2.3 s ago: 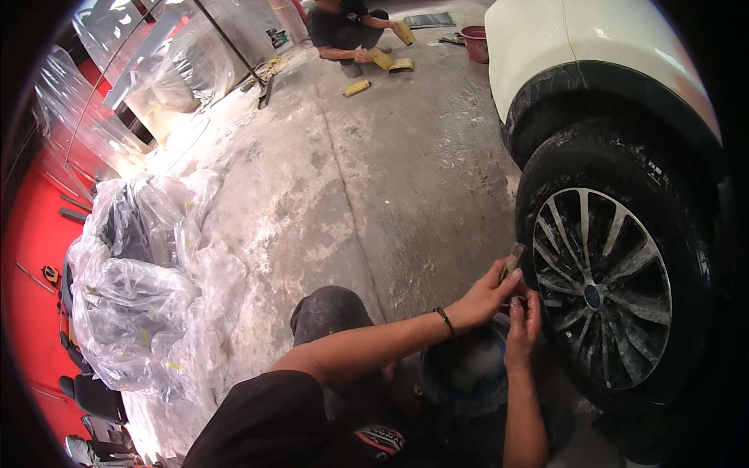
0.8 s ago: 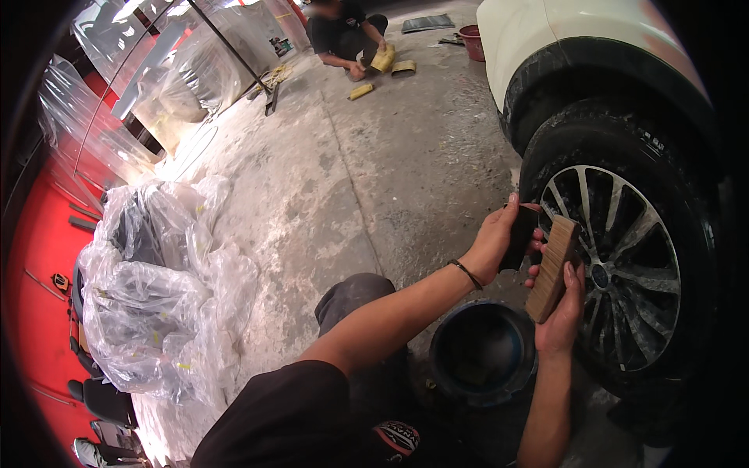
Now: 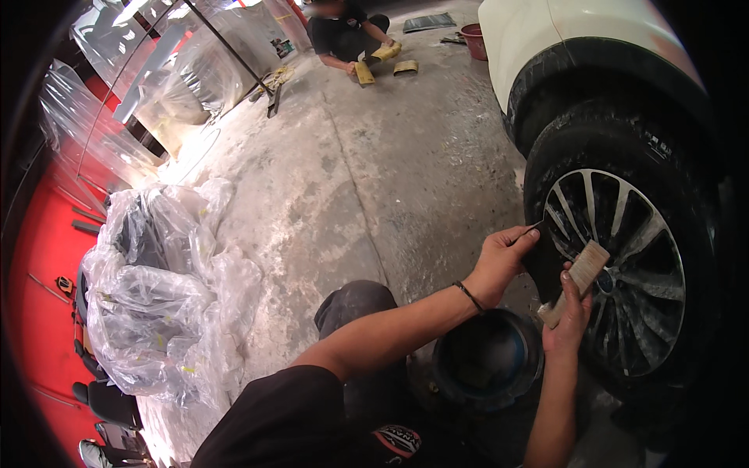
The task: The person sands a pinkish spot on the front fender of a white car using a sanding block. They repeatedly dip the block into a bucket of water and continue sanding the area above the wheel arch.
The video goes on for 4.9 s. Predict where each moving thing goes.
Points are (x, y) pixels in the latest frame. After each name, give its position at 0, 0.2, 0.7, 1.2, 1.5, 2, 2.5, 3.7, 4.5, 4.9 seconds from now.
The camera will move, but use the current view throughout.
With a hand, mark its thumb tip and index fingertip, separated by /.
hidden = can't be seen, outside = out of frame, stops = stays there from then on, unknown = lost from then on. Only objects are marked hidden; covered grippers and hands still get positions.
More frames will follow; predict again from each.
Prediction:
wooden sanding block: (577, 281) (587, 277) (585, 281) (593, 275) (539, 295) (601, 281) (597, 290) (521, 285) stops
dark sandpaper sheet: (543, 262) (547, 269) (546, 269) (551, 262) (552, 259) (502, 339) hidden (515, 273) (521, 274) (523, 279)
left hand: (535, 232)/(544, 234) (544, 254)/(552, 256) (540, 250)/(546, 258) (530, 243)/(525, 259) (543, 248)/(549, 252) (497, 350)/(500, 343) (484, 350)/(481, 340) (509, 263)/(527, 250) (513, 265)/(533, 252) (523, 275)/(531, 255)
right hand: (565, 275)/(573, 261) (574, 275)/(583, 259) (574, 277)/(581, 262) (568, 282)/(586, 263) (527, 305)/(546, 273) (581, 286)/(593, 269) (581, 296)/(583, 281) (509, 301)/(534, 272) (515, 298)/(535, 275) (512, 299)/(526, 276)

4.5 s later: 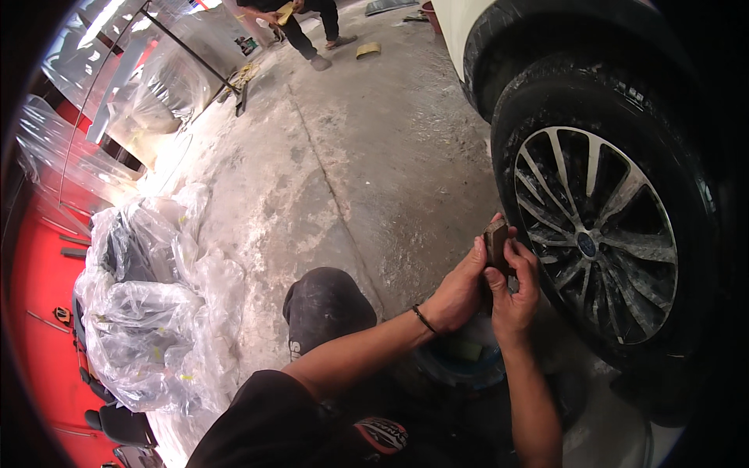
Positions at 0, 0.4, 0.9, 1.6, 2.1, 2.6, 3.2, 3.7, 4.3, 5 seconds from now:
wooden sanding block: (499, 249) (496, 255) (464, 330) (554, 250) hidden (594, 328) (606, 385) (607, 395) stops
dark sandpaper sheet: (490, 245) (491, 250) (459, 329) (543, 242) hidden (584, 315) (598, 362) (599, 373) (598, 376) (608, 375)
folded yellow-backed sandpaper sheets: hidden hidden hidden hidden hidden (463, 349) (463, 349) (467, 334) (464, 337) hidden
left hand: (478, 236)/(503, 220) (490, 245)/(499, 223) (482, 229)/(473, 210) (510, 274)/(512, 262) (505, 303)/(507, 298) (476, 328)/(489, 324) (461, 336)/(475, 327) (492, 318)/(485, 327) (462, 328)/(468, 313) (449, 315)/(474, 311)
right hand: (486, 271)/(505, 245) (481, 273)/(496, 247) (464, 335)/(469, 323) (551, 296)/(563, 253) unknown

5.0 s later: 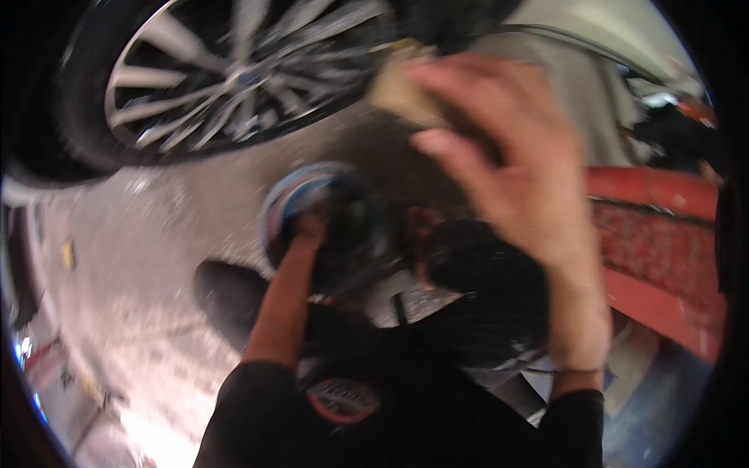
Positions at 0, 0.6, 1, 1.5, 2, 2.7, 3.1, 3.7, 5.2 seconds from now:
wooden sanding block: (419, 98) (385, 115) (341, 122) (371, 106) (323, 126) (313, 125) (324, 101) (326, 117) (294, 221)
dark sandpaper sheet: (375, 94) (381, 78) (359, 94) (333, 113) (292, 142) hidden hidden hidden (273, 202)
folded yellow-backed sandpaper sheets: hidden hidden hidden (323, 217) (315, 228) hidden hidden hidden (244, 183)
left hand: (319, 229)/(319, 201) (311, 232)/(314, 219) (316, 236)/(320, 223) (312, 233)/(311, 213) (305, 238)/(303, 224) (306, 233)/(312, 204) (328, 234)/(333, 220) (314, 238)/(315, 234) (245, 177)/(263, 190)
right hand: (435, 141)/(422, 77) (387, 161)/(377, 97) (371, 170)/(354, 107) (385, 130)/(351, 79) (341, 148)/(302, 105) (342, 160)/(307, 110) (340, 146)/(317, 86) (343, 153)/(319, 95) (321, 240)/(281, 213)

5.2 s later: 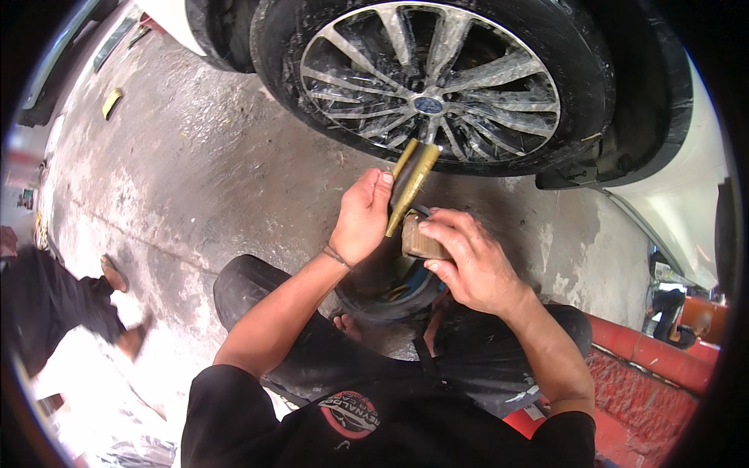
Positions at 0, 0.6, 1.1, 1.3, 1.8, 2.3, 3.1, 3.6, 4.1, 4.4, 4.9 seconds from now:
wooden sanding block: (426, 238) (483, 196) (486, 212) (440, 242) (507, 170) hidden hidden hidden hidden hidden hidden
dark sandpaper sheet: (419, 213) (476, 186) (477, 205) (433, 237) (493, 160) hidden hidden hidden hidden hidden hidden
folded yellow-backed sandpaper sheets: (411, 183) (405, 249) (396, 258) (390, 269) hidden hidden hidden hidden hidden hidden hidden
left hand: (388, 175)/(388, 194) (386, 245)/(384, 238) (380, 247)/(383, 242) (381, 210)/(388, 201) (387, 198)/(383, 184) (405, 203)/(390, 188) (416, 205)/(401, 186) (416, 206)/(399, 189) (413, 207)/(395, 188) stops
right hand: (432, 265)/(427, 226) (483, 173)/(471, 148) (475, 196)/(471, 168) (422, 235)/(421, 211) (379, 257)/(377, 248) unknown

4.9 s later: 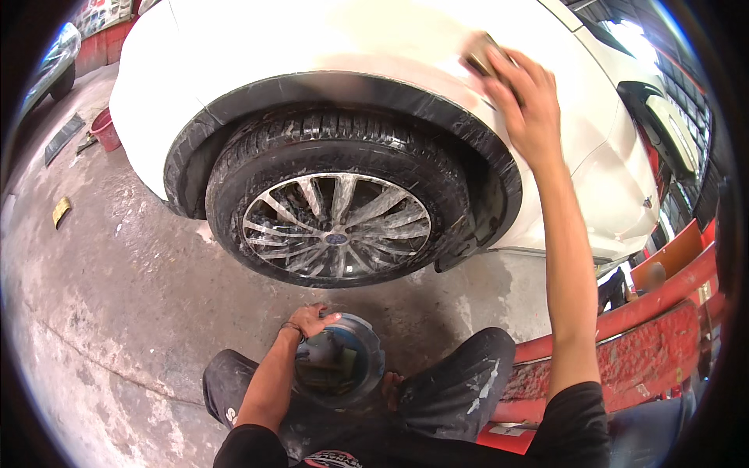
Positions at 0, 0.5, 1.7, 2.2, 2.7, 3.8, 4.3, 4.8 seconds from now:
wooden sanding block: (487, 60) (370, 36) (506, 110) (507, 107) (516, 90) (489, 97) (510, 65) (545, 68)
dark sandpaper sheet: (473, 61) (358, 15) (494, 109) (495, 107) (503, 90) (473, 88) (498, 58) (538, 63)
right hand: (495, 83)/(496, 56) (382, 65)/(374, 36) (506, 118)/(512, 95) (506, 120)/(514, 97) (516, 109)/(521, 84) (490, 106)/(505, 84) (497, 83)/(512, 66) (525, 82)/(540, 68)

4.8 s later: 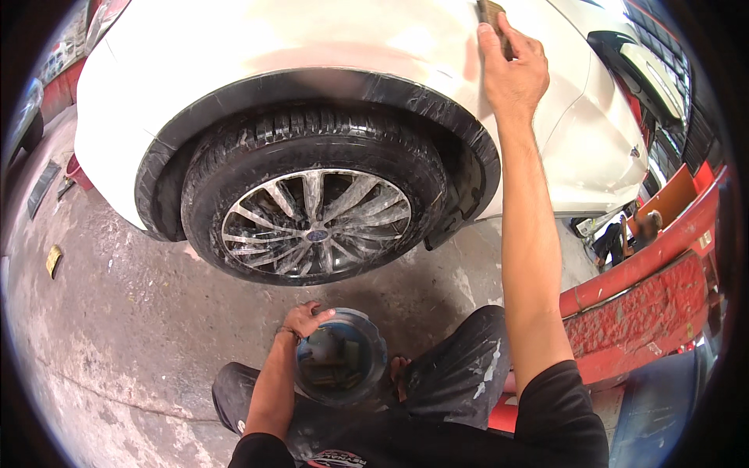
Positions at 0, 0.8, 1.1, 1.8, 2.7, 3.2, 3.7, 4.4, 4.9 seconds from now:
wooden sanding block: (493, 21) (477, 26) (435, 67) outside outside hidden hidden (499, 66) (503, 58)
dark sandpaper sheet: (483, 16) (466, 21) (418, 63) outside outside hidden hidden hidden (495, 51)
right hand: (472, 38)/(487, 22) (466, 45)/(481, 26) (432, 77)/(446, 50) (453, 10)/outside outside (374, 28)/(383, 4) (392, 31)/(396, 8) (476, 43)/(477, 25) (473, 60)/(483, 46)

